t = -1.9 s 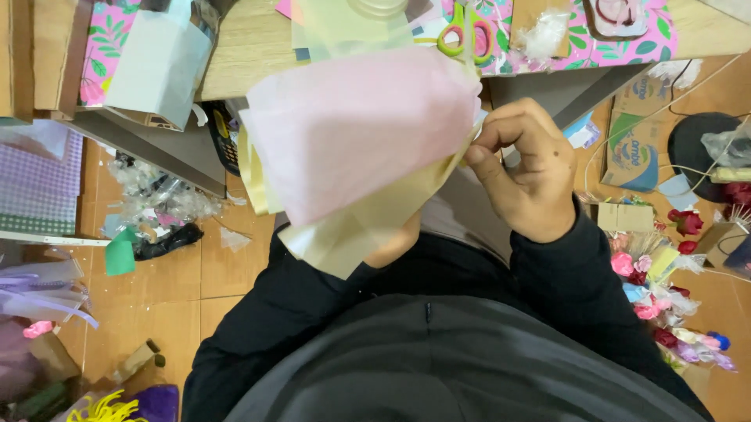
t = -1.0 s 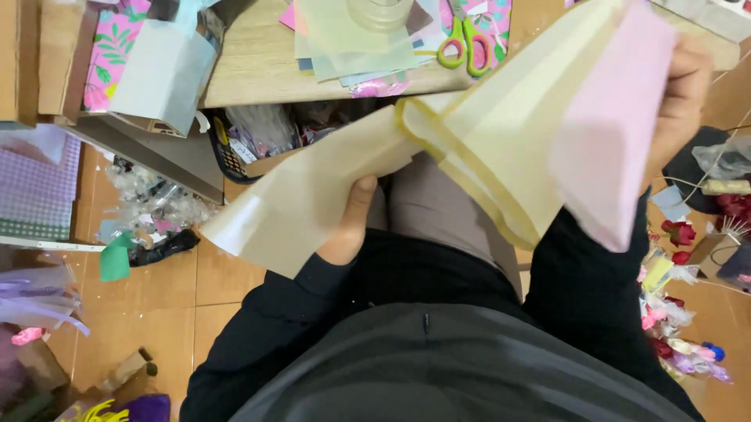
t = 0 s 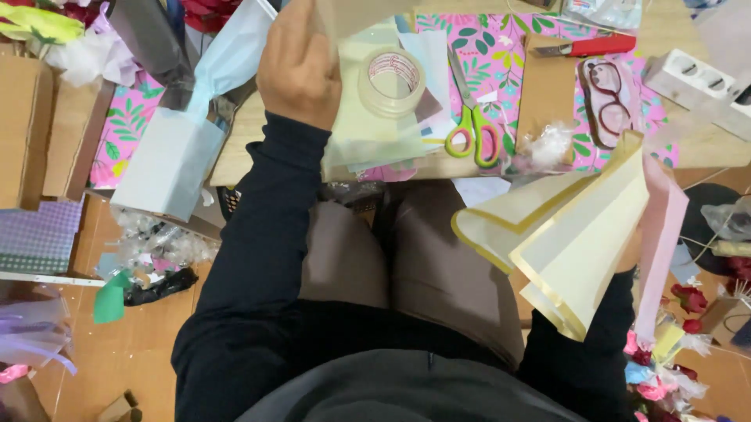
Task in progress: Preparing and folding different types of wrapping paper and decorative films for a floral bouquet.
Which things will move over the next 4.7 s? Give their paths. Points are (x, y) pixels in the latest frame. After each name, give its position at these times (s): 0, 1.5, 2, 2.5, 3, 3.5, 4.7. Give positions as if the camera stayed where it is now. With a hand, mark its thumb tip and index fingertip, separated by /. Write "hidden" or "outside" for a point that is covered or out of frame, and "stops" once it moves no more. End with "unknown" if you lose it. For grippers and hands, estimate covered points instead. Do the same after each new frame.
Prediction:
translucent beige wrapping film: (358, 14) (389, 133) stops
pink wrapping sheet: (659, 246) (472, 191) (455, 208) (440, 218) (417, 224) hidden (340, 127)
pale yellow gold-edged wrapping sheet: (587, 240) (485, 229) (493, 254) (492, 262) (521, 278) (498, 246) (453, 221)
cream gold-bordered wrapping sheet: (505, 223) hidden (468, 301) (471, 323) (562, 323) (524, 307) (462, 265)
strip of clear tape: hidden (518, 181) (529, 222) (523, 231) (587, 217) (580, 216) (513, 219)
left hand: (323, 30)/(314, 29) (488, 236)/(476, 194) (479, 216)/(500, 215) (472, 235)/(484, 235) (415, 236)/(425, 238) (342, 88)/(343, 85) (445, 225)/(432, 221)
right hand: (713, 148)/(697, 151) (517, 201)/(524, 195) (523, 235)/(529, 229) (527, 243)/(529, 237) (590, 223)/(592, 221) (583, 224)/(590, 221) (499, 264)/(518, 224)

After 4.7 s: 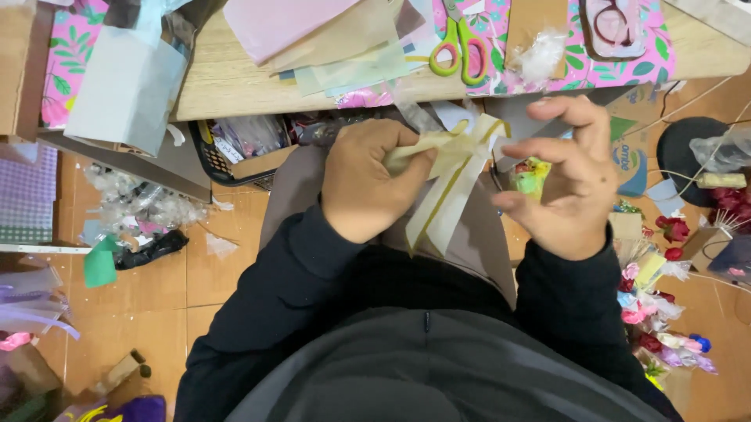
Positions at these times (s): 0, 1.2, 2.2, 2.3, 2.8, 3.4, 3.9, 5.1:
pale yellow gold-edged wrapping sheet: (437, 150) (436, 172) (433, 197) (424, 185) (427, 187) (305, 125) (230, 19) (275, 2)
cream gold-bordered wrapping sheet: (448, 199) (456, 244) (433, 263) (433, 258) (440, 235) (527, 163) (512, 201) (435, 183)
strip of clear tape: (505, 143) (519, 124) (551, 147) (546, 151) (506, 136) (640, 122) (602, 134) (539, 128)
left hand: (428, 155)/(413, 152) (417, 162)/(409, 170) (407, 168)/(399, 179) (399, 161)/(394, 168) (403, 172)/(387, 177) (256, 107)/(254, 97) outside (448, 161)/(422, 81)
right hand: (490, 195)/(510, 148) (534, 123)/(540, 121) (646, 187)/(535, 139) (673, 186)/(542, 139) (496, 158)/(505, 160) (666, 124)/(672, 124) (633, 135)/(637, 136) (556, 135)/(559, 132)

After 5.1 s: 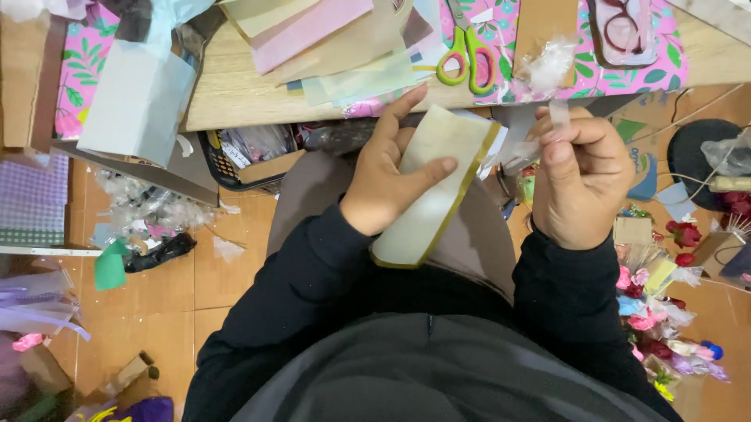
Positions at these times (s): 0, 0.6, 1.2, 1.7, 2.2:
cream gold-bordered wrapping sheet: (434, 188) (380, 179) (390, 181) (405, 183) (447, 187)
strip of clear tape: (537, 135) (657, 113) (527, 84) (539, 84) (538, 77)
left hand: (447, 167)/(423, 87) (376, 137)/(338, 76) (391, 147)/(366, 95) (406, 150)/(385, 99) (452, 155)/(444, 106)
right hand: (555, 142)/(557, 139) (708, 110)/(702, 109) (506, 89)/(546, 71) (557, 66)/(580, 47) (560, 62)/(591, 48)

